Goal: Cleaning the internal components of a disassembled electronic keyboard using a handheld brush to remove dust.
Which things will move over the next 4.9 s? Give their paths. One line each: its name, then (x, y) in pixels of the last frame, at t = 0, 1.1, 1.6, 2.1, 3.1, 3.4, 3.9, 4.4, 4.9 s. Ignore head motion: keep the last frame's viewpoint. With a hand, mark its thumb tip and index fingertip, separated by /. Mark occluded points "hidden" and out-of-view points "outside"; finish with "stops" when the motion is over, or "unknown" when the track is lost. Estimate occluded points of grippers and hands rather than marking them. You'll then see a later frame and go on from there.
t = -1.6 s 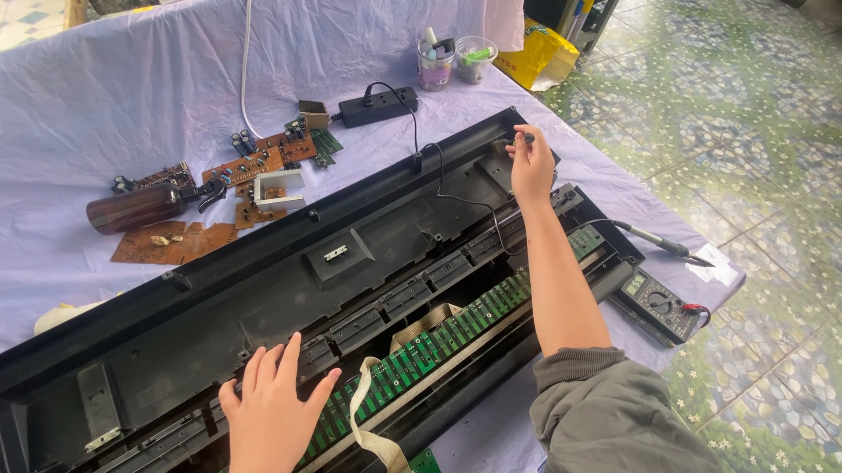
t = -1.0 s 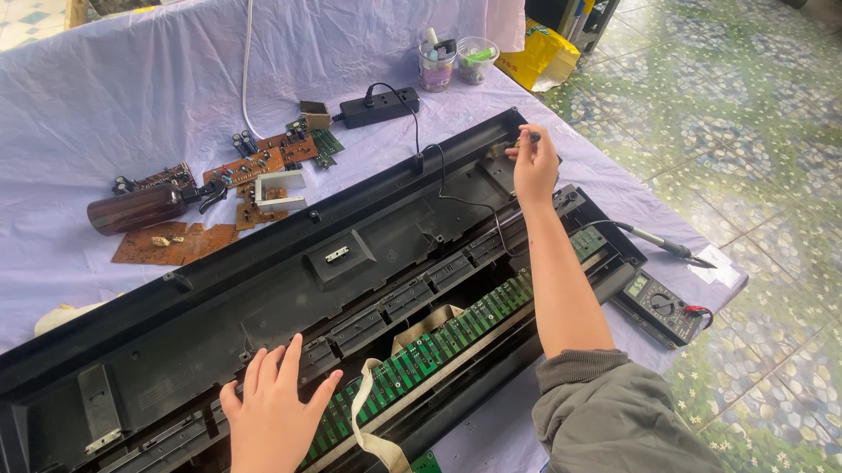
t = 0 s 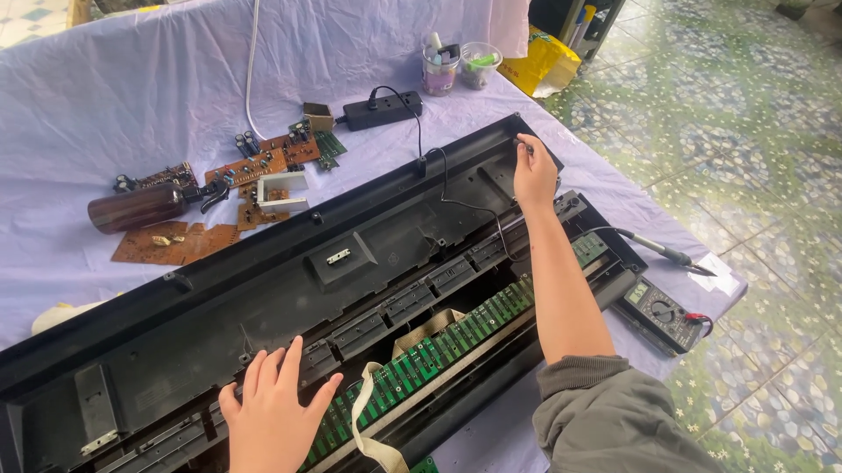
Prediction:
left hand: (339, 377)/(298, 342) (338, 377)/(298, 342) (332, 369)/(299, 340) (314, 369)/(298, 345) stops

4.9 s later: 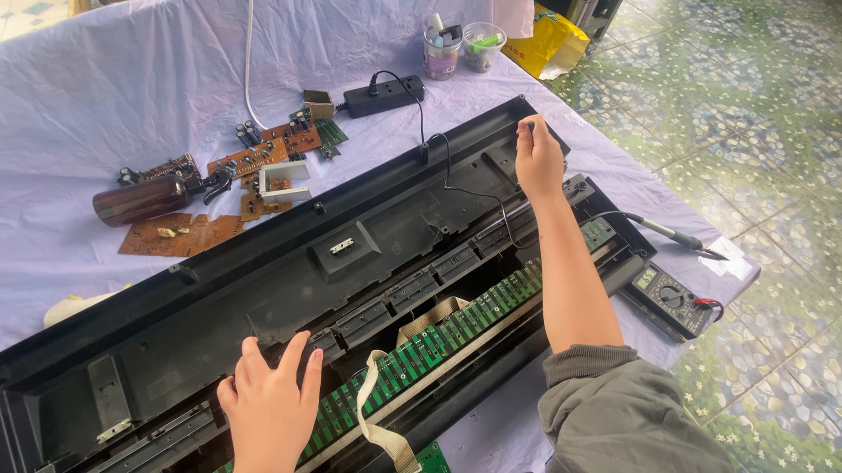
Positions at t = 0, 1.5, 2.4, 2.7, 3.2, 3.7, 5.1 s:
small black-handled cleaning brush: (530, 127) (519, 151) (513, 161) (494, 169) (484, 177) (479, 159) (507, 143)
right hand: (528, 123)/(522, 131) (526, 120)/(516, 134) (515, 124)/(507, 139) (499, 129)/(490, 143) (493, 134)/(486, 148) (493, 135)/(486, 146) (505, 132)/(496, 140)

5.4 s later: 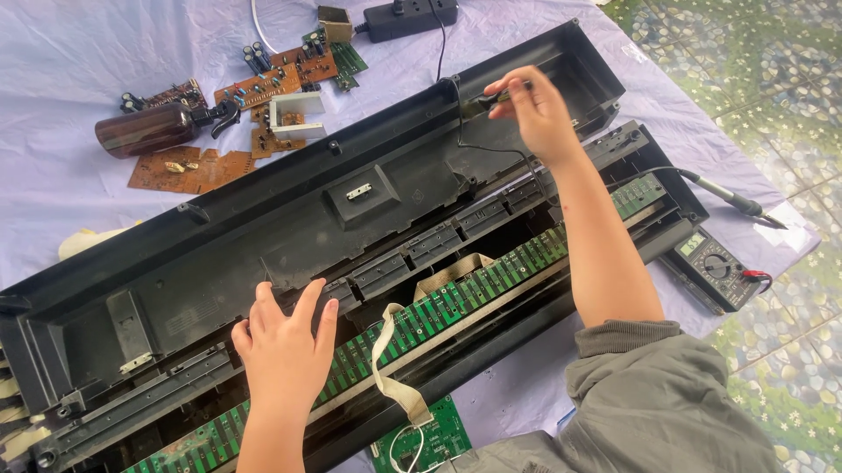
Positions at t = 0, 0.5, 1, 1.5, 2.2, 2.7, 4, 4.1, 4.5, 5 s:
small black-handled cleaning brush: (495, 99) (546, 76) (534, 68) (565, 58) (548, 64) (583, 64) (573, 65) (572, 68) (575, 78) (603, 74)
right hand: (516, 79)/(505, 90) (543, 69)/(533, 71) (559, 59)/(549, 58) (583, 53)/(569, 55) (563, 55)/(558, 48) (583, 62)/(573, 61) (581, 61)/(571, 60) (581, 61)/(570, 63) (583, 58)/(567, 74) (600, 58)/(594, 91)

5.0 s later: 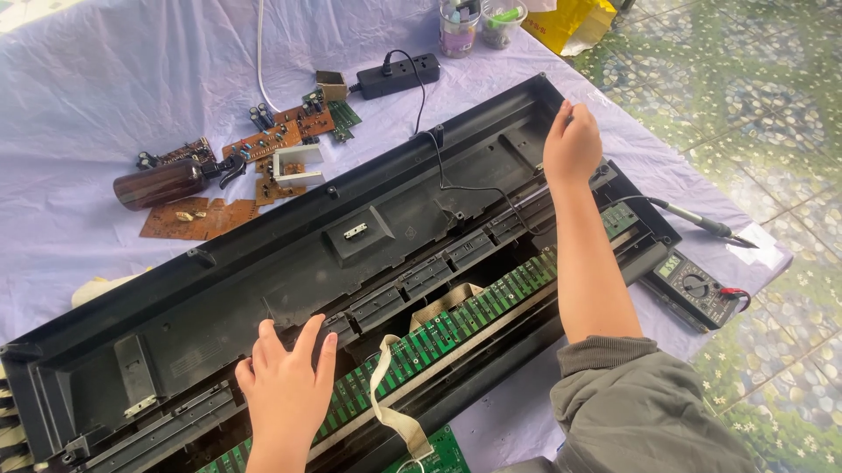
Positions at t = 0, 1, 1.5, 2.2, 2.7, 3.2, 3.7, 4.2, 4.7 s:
small black-handled cleaning brush: (571, 118) (578, 123) (541, 126) (539, 120) (565, 112) (566, 120) (555, 123) (551, 114) (540, 118)
right hand: (567, 106)/(565, 133) (576, 102)/(569, 128) (535, 118)/(530, 114) (542, 105)/(537, 109) (564, 108)/(556, 112) (575, 107)/(572, 97) (572, 108)/(580, 101) (552, 112)/(549, 102) (551, 110)/(545, 105)

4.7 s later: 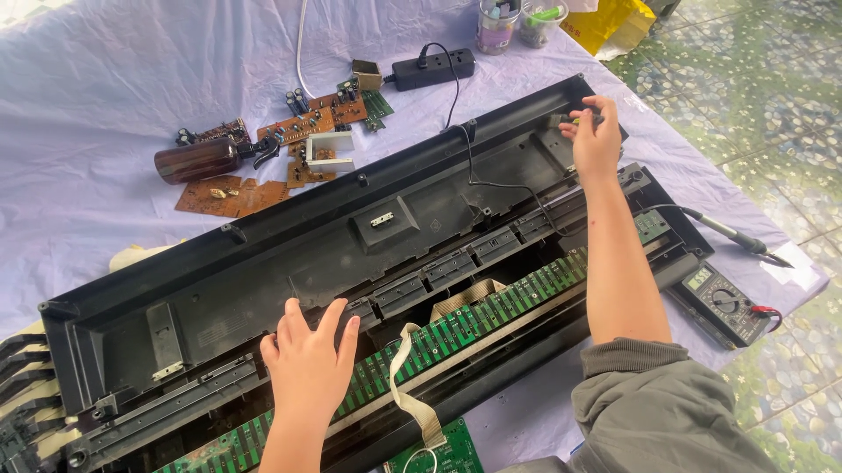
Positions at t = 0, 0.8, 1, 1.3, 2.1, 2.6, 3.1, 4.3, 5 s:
small black-handled cleaning brush: (575, 120) (572, 118) (572, 120) (561, 115) (514, 129) (484, 155) (473, 156) (440, 216) (353, 245)
right hand: (588, 112)/(581, 107) (596, 101)/(591, 100) (586, 103)/(582, 100) (576, 102)/(564, 105) (528, 126)/(519, 127) (496, 150)/(485, 144) (476, 161)/(471, 164) (441, 193)/(433, 203) (340, 219)/(341, 231)

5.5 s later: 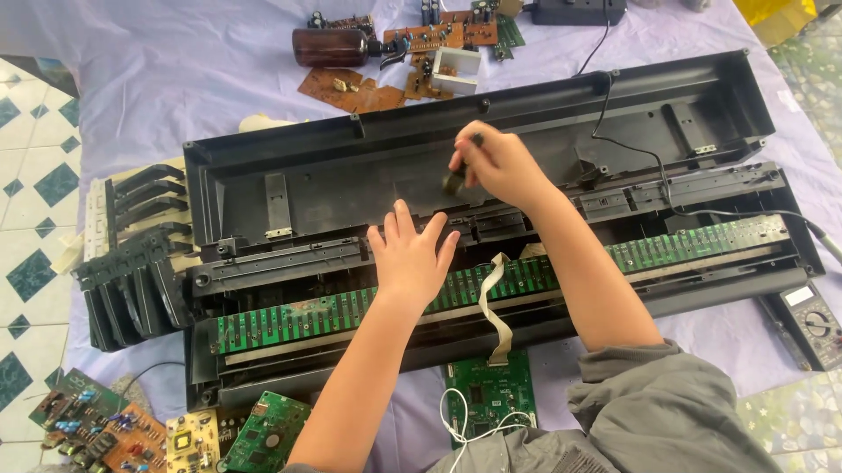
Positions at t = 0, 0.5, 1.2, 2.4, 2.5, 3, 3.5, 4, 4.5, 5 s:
small black-handled cleaning brush: (462, 164) (469, 160) (329, 173) (767, 242) (770, 238) (736, 196) (760, 198) (767, 198) (782, 199) (787, 192)
left hand: (454, 234)/(440, 217) (455, 233)/(440, 215) (447, 240)/(428, 236) (456, 239)/(444, 220) stops
right hand: (457, 145)/(455, 157) (470, 134)/(465, 145) (322, 166)/(316, 172) (809, 239)/(777, 230) (795, 222)/(767, 223) (751, 172)/(727, 186) (814, 191)/(776, 187) (811, 192)/(785, 189) (828, 193)/(802, 189) (814, 191)/(790, 190)

